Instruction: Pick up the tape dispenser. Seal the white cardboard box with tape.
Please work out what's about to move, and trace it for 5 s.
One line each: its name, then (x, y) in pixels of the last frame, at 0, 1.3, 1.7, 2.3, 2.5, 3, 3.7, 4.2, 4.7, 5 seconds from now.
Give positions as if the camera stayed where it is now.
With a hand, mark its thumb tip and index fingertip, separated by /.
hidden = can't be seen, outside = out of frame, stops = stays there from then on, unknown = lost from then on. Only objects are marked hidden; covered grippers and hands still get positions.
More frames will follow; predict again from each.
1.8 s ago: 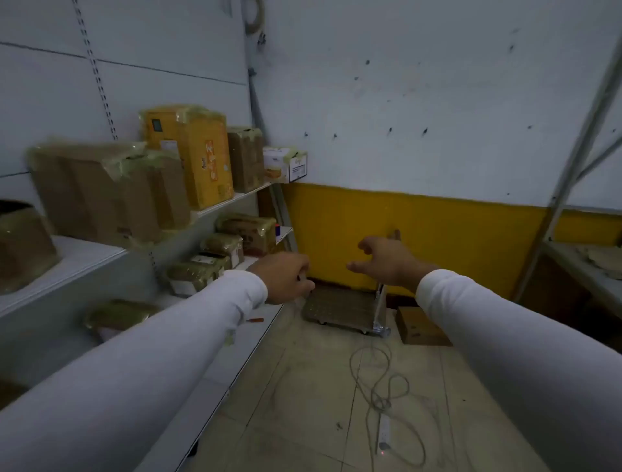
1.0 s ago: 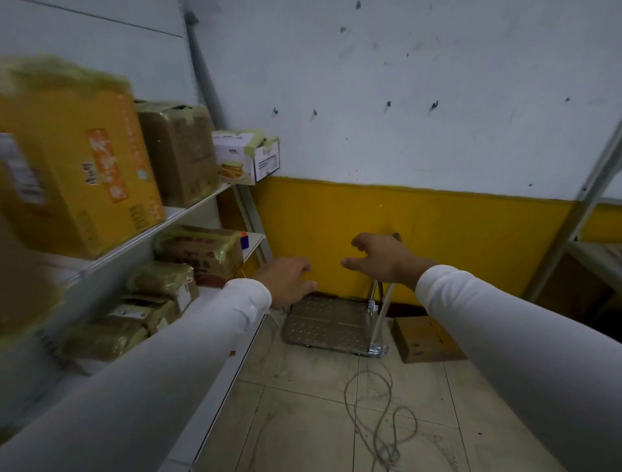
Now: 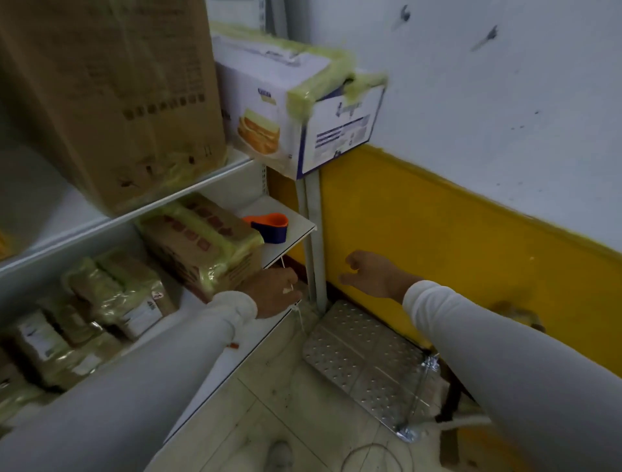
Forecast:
blue and orange tape dispenser: (268, 228) (268, 231) (272, 236) (283, 214) (280, 229) (238, 142) (292, 157) (303, 99) (370, 38) (391, 9)
left hand: (300, 291)/(296, 279) (258, 302)/(251, 302) (257, 318)/(251, 319) (249, 261)/(240, 263) (230, 234)/(222, 237) (145, 146)/(138, 143) (233, 134)/(249, 154) (196, 51)/(212, 72) outside outside
right hand: (336, 274)/(346, 261) (267, 240)/(262, 229) (273, 248)/(271, 241) (287, 233)/(279, 218) (286, 245)/(273, 225) (250, 173)/(242, 142) (316, 177)/(298, 155) (335, 112)/(309, 102) (391, 43)/(374, 48) (411, 4)/(393, 28)

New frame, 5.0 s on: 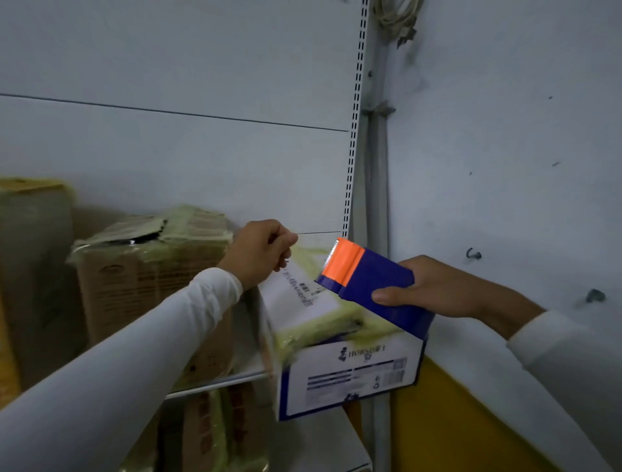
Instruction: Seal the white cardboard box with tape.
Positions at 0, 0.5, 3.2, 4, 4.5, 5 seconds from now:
blue and orange tape dispenser: (375, 285) (407, 279) (353, 274) (353, 282) stops
left hand: (292, 235)/(288, 247) (307, 225)/(303, 235) (302, 249)/(296, 257) (309, 258)/(303, 262) (319, 264)/(308, 265) (310, 267)/(310, 258)
right hand: (375, 293)/(382, 299) (402, 282)/(409, 296) (344, 266)/(344, 288) (337, 267)/(340, 285) (334, 267)/(340, 282) (331, 271)/(340, 281)

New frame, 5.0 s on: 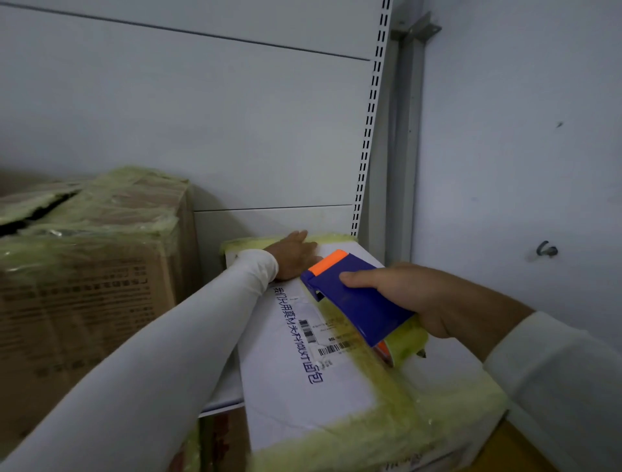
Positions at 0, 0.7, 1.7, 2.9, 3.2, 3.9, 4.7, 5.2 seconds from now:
blue and orange tape dispenser: (362, 300) (366, 301) (418, 362) outside outside outside outside outside
left hand: (308, 255)/(310, 241) (316, 279)/(324, 273) (335, 313)/(333, 312) (340, 315)/(342, 288) (353, 328)/(363, 308) (353, 335)/(362, 323) (364, 385)/(377, 349) (360, 385)/(374, 353)
right hand: (334, 278)/(348, 292) (340, 282)/(352, 296) (381, 338)/(404, 356) outside outside/(382, 460) outside outside outside

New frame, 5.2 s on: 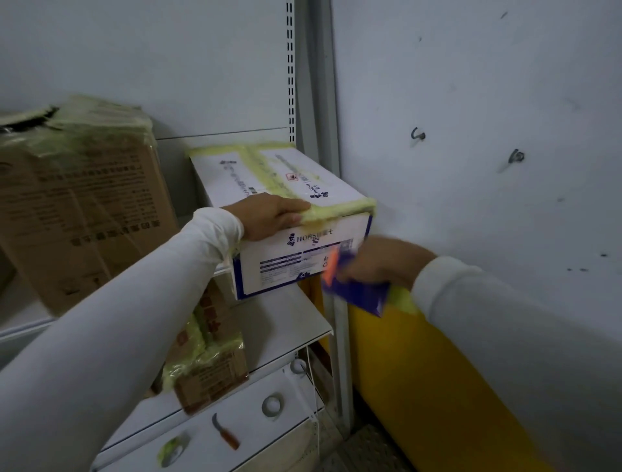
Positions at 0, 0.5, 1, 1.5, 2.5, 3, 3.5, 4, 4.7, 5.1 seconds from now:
blue and orange tape dispenser: (360, 284) (364, 281) (373, 261) (326, 238) (343, 222) (361, 197) (353, 200) (350, 202) (358, 199) (385, 205)
left hand: (299, 214)/(307, 202) (319, 224)/(294, 208) (321, 220)/(293, 208) (257, 215)/(260, 197) (185, 231)/(199, 238) (208, 235)/(218, 245) (233, 225)/(222, 212) (235, 235)/(225, 217) (254, 232)/(251, 214) (306, 231)/(290, 191)
right hand: (341, 275)/(361, 276) (356, 275)/(376, 294) (370, 260)/(384, 273) (329, 246)/(321, 234) (342, 224)/(342, 227) (355, 195)/(362, 207) (347, 198)/(350, 208) (340, 202)/(341, 210) (359, 195)/(369, 207) (378, 202)/(388, 211)

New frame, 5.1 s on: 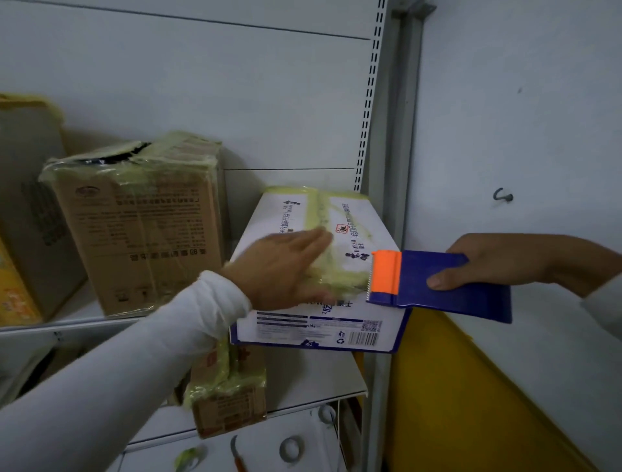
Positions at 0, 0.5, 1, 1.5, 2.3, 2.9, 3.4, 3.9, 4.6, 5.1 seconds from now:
blue and orange tape dispenser: (437, 283) (470, 294) (534, 317) (523, 326) (485, 323) (469, 315) (486, 308) (495, 250) (461, 248) (454, 243)
white cardboard box with blue trim: (316, 271) (316, 271) (316, 271) (316, 271) (316, 271) (316, 271) (312, 268) (354, 280) (342, 265) (337, 266)
left hand: (337, 295)/(332, 245) (342, 293)/(344, 267) (333, 293)/(340, 269) (402, 303)/(404, 262) (403, 323)/(409, 282) (401, 309)/(429, 287) (407, 330)/(421, 290) (387, 329)/(410, 284) (302, 277)/(304, 263) (339, 277)/(324, 256)
right hand: (429, 279)/(441, 290) (464, 292)/(488, 307) (534, 317)/(567, 331) (501, 320)/(544, 331) (457, 318)/(490, 317) (445, 306)/(483, 311) (461, 295)/(502, 309) (479, 241)/(508, 266) (447, 239)/(464, 255) (442, 239)/(466, 256)

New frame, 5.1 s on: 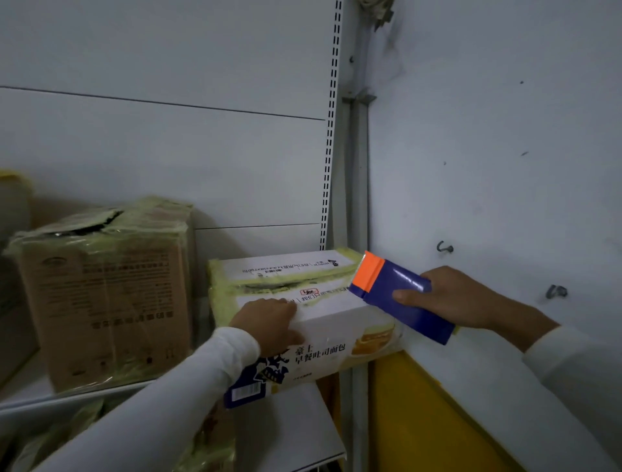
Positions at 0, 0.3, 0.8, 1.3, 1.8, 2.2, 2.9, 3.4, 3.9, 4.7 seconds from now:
blue and orange tape dispenser: (402, 296) (399, 291) (402, 289) (380, 287) (366, 294) (354, 316) (315, 344) (347, 336) (342, 331) (350, 334)
white cardboard box with blue trim: (303, 321) (321, 327) (319, 324) (321, 326) (318, 327) (315, 330) (315, 330) (315, 330) (315, 330) (314, 323)
left hand: (306, 332)/(292, 311) (278, 332)/(288, 293) (341, 339)/(348, 300) (270, 302)/(276, 286) (265, 341)/(282, 311) (272, 319)/(277, 292) (251, 311)/(261, 321) (212, 318)/(217, 331) (230, 330)/(239, 307) (285, 336)/(292, 310)
right hand: (392, 293)/(414, 307) (389, 288)/(415, 301) (393, 286)/(416, 300) (373, 285)/(391, 298) (359, 292)/(375, 303) (354, 318)/(355, 316) (318, 351)/(317, 344) (337, 330)/(346, 342) (334, 327)/(342, 339) (338, 331)/(342, 335)

